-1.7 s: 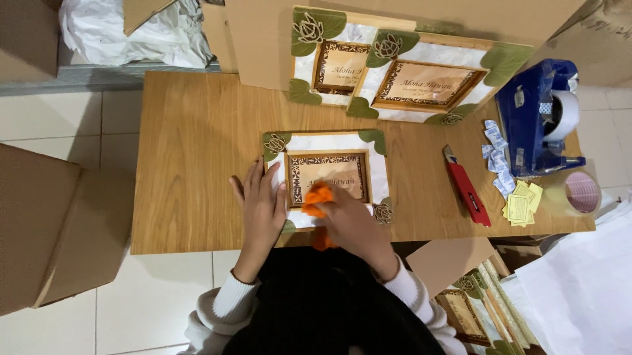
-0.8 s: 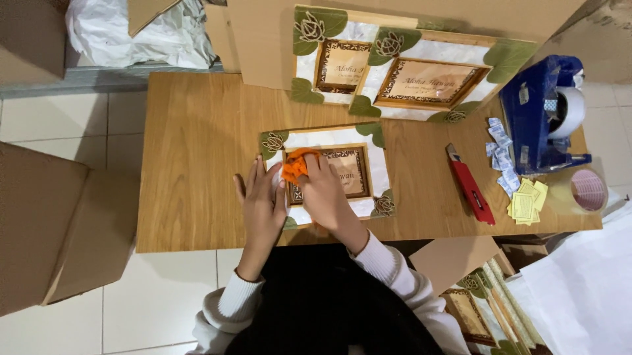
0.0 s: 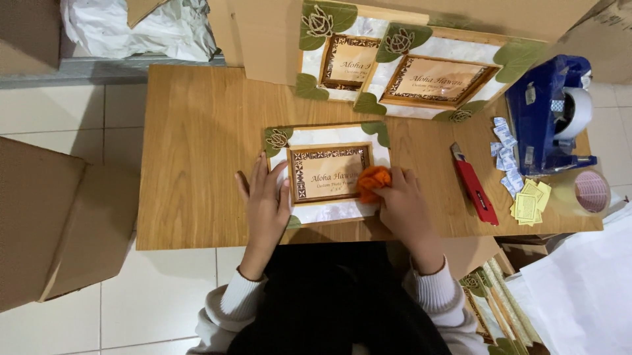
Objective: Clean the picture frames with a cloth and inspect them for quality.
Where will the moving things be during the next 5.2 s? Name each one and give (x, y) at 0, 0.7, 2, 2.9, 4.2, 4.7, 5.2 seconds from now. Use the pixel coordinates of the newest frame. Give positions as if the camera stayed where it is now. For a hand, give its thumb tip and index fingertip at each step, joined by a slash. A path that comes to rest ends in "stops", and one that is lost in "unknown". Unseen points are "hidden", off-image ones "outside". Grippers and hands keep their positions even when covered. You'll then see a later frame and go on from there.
orange cloth: (373, 183) (319, 163) (325, 197) (372, 229) (382, 156) (377, 193) (320, 156)
right hand: (382, 198)/(374, 192) (311, 171)/(308, 172) (329, 212)/(318, 208) (378, 235)/(361, 226) (378, 177)/(375, 165) (380, 208)/(375, 194) (314, 170)/(301, 166)

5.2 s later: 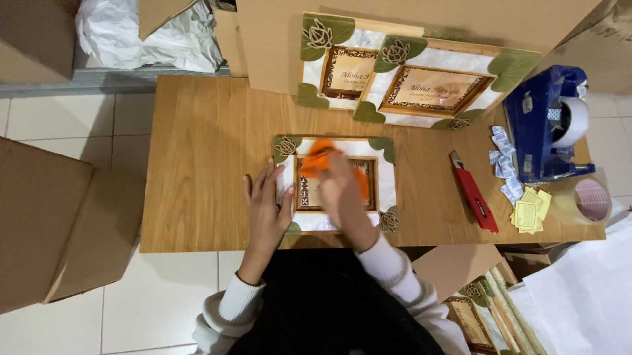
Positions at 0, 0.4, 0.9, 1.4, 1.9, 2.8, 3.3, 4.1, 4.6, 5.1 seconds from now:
orange cloth: (324, 162) (317, 203) (396, 177) (407, 148) (358, 182) (388, 149) (404, 209) (342, 224) (317, 226) (289, 161)
left hand: (292, 188)/(286, 169) (284, 189)/(285, 170) (290, 190)/(285, 170) (304, 192)/(287, 168) (304, 192)/(286, 168) (301, 193)/(290, 170) (301, 193)/(291, 171) (293, 189)/(291, 171) (273, 185)/(277, 164) (256, 185)/(252, 162)
right hand: (318, 175)/(306, 172) (319, 228)/(304, 211) (370, 215)/(358, 196) (399, 164)/(396, 161) (367, 194)/(355, 183) (375, 167)/(372, 159) (409, 227)/(396, 220) (346, 243)/(335, 247) (321, 236)/(313, 246) (297, 187)/(284, 178)

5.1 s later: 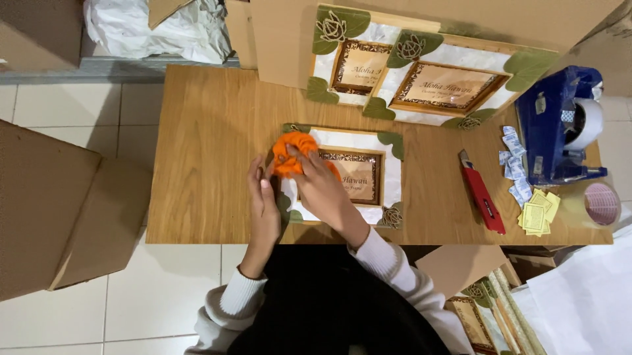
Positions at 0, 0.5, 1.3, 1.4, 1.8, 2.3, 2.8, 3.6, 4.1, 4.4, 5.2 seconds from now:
white picture frame with green corners: (342, 177) (350, 189) (348, 189) (348, 187) (345, 187) (345, 188) (342, 186) (350, 188) (380, 208) (379, 215) (360, 210)
orange cloth: (295, 155) (315, 223) (405, 150) (397, 144) (412, 202) (323, 148) (400, 154) (433, 203) (379, 236) (370, 222) (416, 228)
left hand: (263, 178)/(259, 155) (297, 187)/(289, 164) (310, 189)/(293, 161) (309, 187)/(295, 159) (303, 187)/(297, 161) (303, 187)/(296, 163) (301, 186)/(293, 162) (312, 193)/(276, 159) (311, 240)/(279, 216) (310, 244)/(288, 229) (300, 223)/(273, 199)
right hand: (303, 181)/(290, 172) (322, 232)/(312, 242) (404, 169)/(396, 151) (394, 163)/(384, 151) (422, 217)/(404, 214) (318, 165)/(300, 151) (400, 178)/(388, 162) (423, 224)/(412, 213) (356, 251)/(366, 225) (372, 254)/(351, 224) (421, 230)/(416, 228)

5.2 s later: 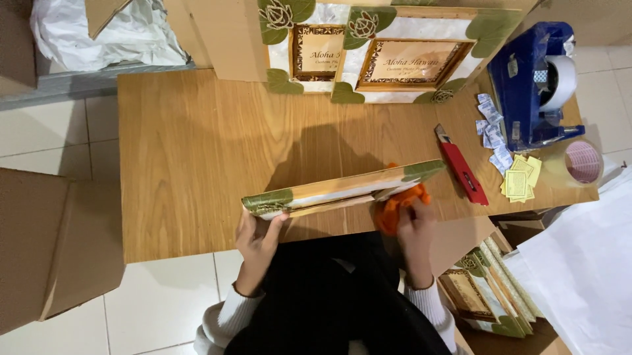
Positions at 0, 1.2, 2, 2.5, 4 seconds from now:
white picture frame with green corners: (342, 194) (343, 185) (342, 185) (324, 205) (377, 157)
orange cloth: (401, 205) (350, 170) (469, 165) (423, 195) (376, 165)
left hand: (282, 216)/(250, 196) (281, 214)/(243, 200) (281, 213)/(244, 197) (311, 200)/(356, 208) (332, 185)/(322, 170)
right hand: (406, 206)/(401, 205) (345, 195)/(346, 173) (475, 183)/(483, 161) (424, 200)/(434, 185) (364, 178)/(350, 170)

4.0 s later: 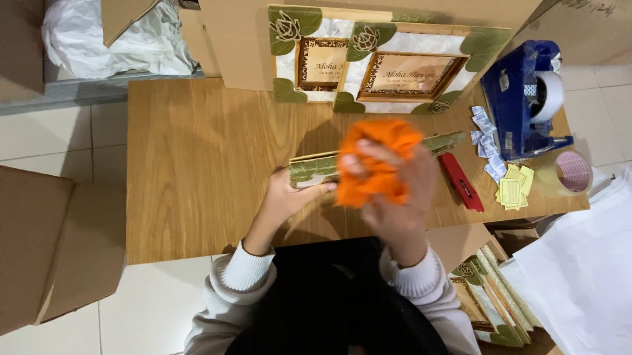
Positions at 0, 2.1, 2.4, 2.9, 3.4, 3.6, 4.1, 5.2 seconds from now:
white picture frame with green corners: (375, 162) (439, 200) (441, 214) (356, 193) (354, 178) (356, 171) (352, 168) (338, 159)
orange cloth: (376, 163) (557, 180) (541, 188) (406, 157) (413, 173) (307, 200) (336, 180) (389, 180)
left hand: (332, 188)/(322, 174) (341, 221)/(349, 197) (351, 247)/(365, 198) (288, 204)/(305, 198) (310, 195)/(300, 181) (294, 191)/(283, 192) (295, 190)/(276, 193) (286, 175)/(272, 173)
right hand: (364, 174)/(352, 167) (579, 196)/(578, 190) (533, 196)/(538, 178) (438, 168)/(459, 158) (450, 207)/(460, 169) (304, 241)/(313, 221) (328, 197)/(333, 180) (390, 191)/(391, 175)

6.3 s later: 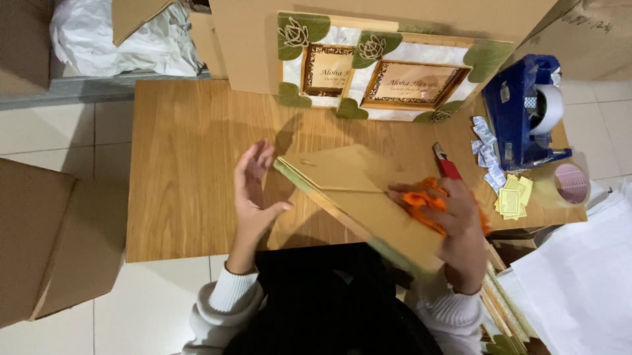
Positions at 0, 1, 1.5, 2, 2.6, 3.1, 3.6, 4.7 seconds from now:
white picture frame with green corners: (363, 202) (340, 120) (336, 109) (329, 94) (320, 85) (329, 88) stops
orange cloth: (434, 204) (426, 134) (393, 137) (387, 133) (380, 127) (386, 129) (384, 127) (423, 151)
left hand: (296, 209)/(257, 146) (286, 133)/(279, 118) (280, 131)/(269, 110) (264, 113)/(262, 99) (255, 108)/(247, 85) (264, 112)/(259, 98) (263, 111)/(257, 95) (265, 112)/(259, 92)
right hand: (400, 219)/(398, 205) (409, 139)/(415, 110) (384, 128)/(390, 122) (381, 129)/(388, 121) (372, 129)/(379, 115) (381, 127)/(386, 119) (381, 121)/(387, 118) (460, 182)/(483, 159)

